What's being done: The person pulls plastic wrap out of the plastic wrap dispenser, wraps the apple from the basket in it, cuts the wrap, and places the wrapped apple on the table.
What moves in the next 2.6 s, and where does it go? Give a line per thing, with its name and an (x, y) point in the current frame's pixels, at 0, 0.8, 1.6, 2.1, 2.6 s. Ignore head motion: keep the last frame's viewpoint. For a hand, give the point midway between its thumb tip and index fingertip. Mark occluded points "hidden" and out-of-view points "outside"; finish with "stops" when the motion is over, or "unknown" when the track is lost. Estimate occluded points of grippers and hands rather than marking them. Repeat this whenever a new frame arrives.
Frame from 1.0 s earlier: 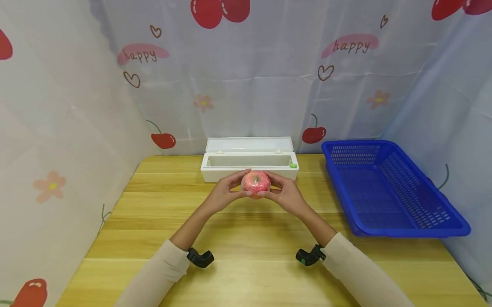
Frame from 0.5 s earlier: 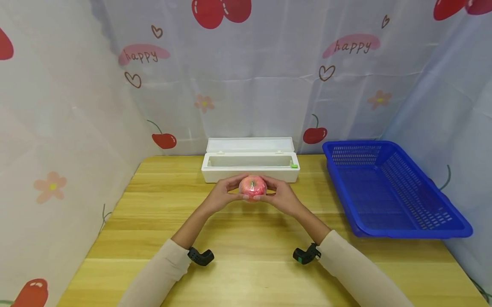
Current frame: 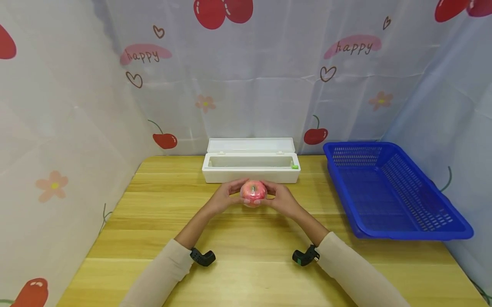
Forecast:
left hand: (251, 189) (251, 193) (242, 187) (231, 176) (220, 162)
right hand: (259, 190) (259, 195) (266, 186) (271, 177) (290, 156)

